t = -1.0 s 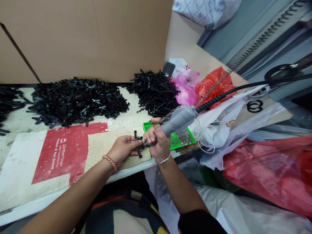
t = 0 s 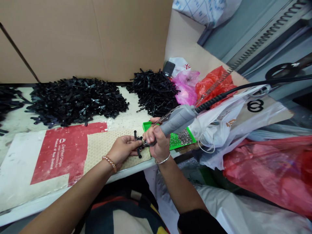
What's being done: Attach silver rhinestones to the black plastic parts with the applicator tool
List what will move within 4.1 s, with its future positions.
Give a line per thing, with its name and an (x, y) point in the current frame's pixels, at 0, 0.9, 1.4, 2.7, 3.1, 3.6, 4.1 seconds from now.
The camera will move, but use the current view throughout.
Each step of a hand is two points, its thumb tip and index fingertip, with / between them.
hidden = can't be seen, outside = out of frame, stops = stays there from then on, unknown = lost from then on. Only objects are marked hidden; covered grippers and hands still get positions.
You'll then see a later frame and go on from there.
grey corded applicator tool: (173, 123) (165, 126) (173, 113) (179, 113) (170, 117) (167, 117) (167, 117)
left hand: (146, 142)/(140, 143) (147, 143)/(138, 146) (144, 147)/(142, 143) (141, 146)/(142, 141) (141, 146)/(142, 142) (142, 146)/(142, 142) (144, 147)/(142, 142)
right hand: (155, 126)/(152, 125) (149, 132)/(144, 127) (162, 113)/(160, 111) (165, 112)/(162, 108) (157, 117)/(153, 113) (153, 117)/(150, 114) (150, 119)/(148, 115)

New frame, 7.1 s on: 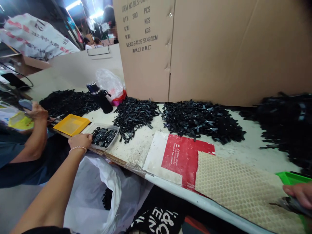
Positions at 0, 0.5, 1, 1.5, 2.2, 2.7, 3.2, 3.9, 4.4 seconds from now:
black plastic cross-shaped assembly: hidden hidden hidden (145, 134) (215, 174) (232, 187) (243, 192) (200, 165) (179, 158)
left hand: (93, 135)/(91, 138) (135, 128)/(139, 125) unknown

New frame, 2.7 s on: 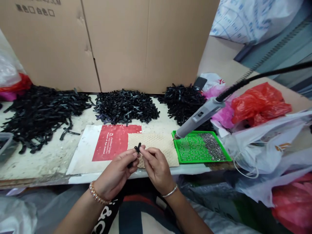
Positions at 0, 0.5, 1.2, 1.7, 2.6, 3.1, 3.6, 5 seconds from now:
black plastic cross-shaped assembly: (137, 151) (143, 151) (120, 144) (104, 145) (130, 151) (134, 154) (136, 161) (136, 158)
short black plastic link: hidden hidden hidden hidden (137, 145) (144, 146) (146, 144) (138, 144)
left hand: (141, 155)/(142, 155) (146, 154)/(148, 153) (122, 141)/(123, 142) (105, 141)/(108, 144) (130, 145)/(134, 144) (135, 150)/(137, 148) (139, 156)/(142, 157) (140, 155)/(142, 155)
right hand: (146, 159)/(140, 149) (148, 160)/(144, 157) (134, 139)/(130, 134) (132, 124)/(128, 123) (141, 150)/(141, 139) (147, 144)/(145, 141) (147, 144)/(146, 137) (142, 144)/(141, 139)

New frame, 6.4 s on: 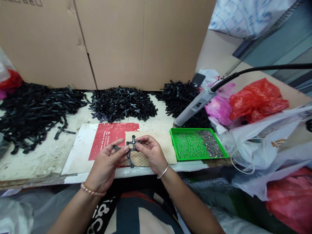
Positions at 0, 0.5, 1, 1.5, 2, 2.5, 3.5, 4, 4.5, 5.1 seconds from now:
grey corded applicator tool: (195, 107) (195, 107) (195, 107) (195, 107) (202, 110) (199, 115) (196, 115) (213, 115) (201, 115) (200, 116)
black plastic cross-shaped assembly: (129, 152) (129, 149) (137, 147) (139, 144) (164, 142) stops
left hand: (130, 149)/(124, 140) (133, 149)/(131, 145) (140, 152)/(138, 149) (141, 145)/(142, 143) (167, 142)/(166, 141) (166, 142)/(166, 142) (167, 143)/(166, 142) (169, 143)/(165, 143) stops
right hand: (136, 146)/(138, 141) (133, 157)/(134, 145) (139, 159)/(141, 148) (173, 146)/(200, 132) (187, 111)/(187, 107) (186, 115)/(184, 115) (183, 116)/(181, 116) (196, 113)/(191, 107) (186, 114)/(181, 113) (185, 115)/(180, 114)

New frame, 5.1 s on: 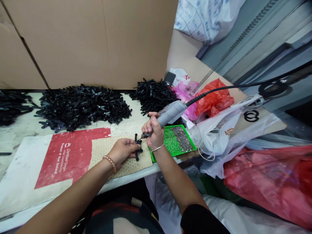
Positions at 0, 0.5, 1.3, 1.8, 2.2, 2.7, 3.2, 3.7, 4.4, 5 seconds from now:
grey corded applicator tool: (167, 117) (167, 117) (177, 112) (171, 116) (169, 116) (178, 118) (169, 126) (168, 127) (160, 129) (177, 119)
right hand: (153, 117)/(150, 115) (151, 118)/(149, 116) (159, 114)/(157, 111) (158, 118)/(157, 116) (156, 118)/(155, 116) (164, 117)/(163, 113) (154, 127)/(151, 124) (153, 127)/(151, 124) (143, 134)/(142, 132) (166, 118)/(164, 113)

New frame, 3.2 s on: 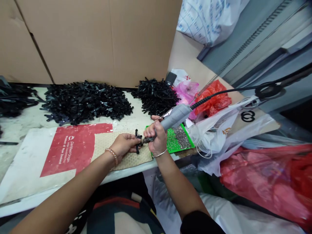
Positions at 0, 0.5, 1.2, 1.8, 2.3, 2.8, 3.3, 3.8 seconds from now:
grey corded applicator tool: (170, 121) (169, 122) (161, 123) (176, 116) (172, 117) (171, 118) (166, 115) (165, 115)
left hand: (145, 140)/(140, 143) (145, 141)/(140, 142) (144, 141)/(140, 143) (141, 141)/(141, 140) stops
right hand: (156, 121)/(153, 120) (154, 122)/(152, 120) (145, 128)/(144, 127) (166, 114)/(165, 110) (160, 118)/(159, 116) (160, 119)/(160, 115) (153, 115)/(150, 113) (151, 115)/(150, 114)

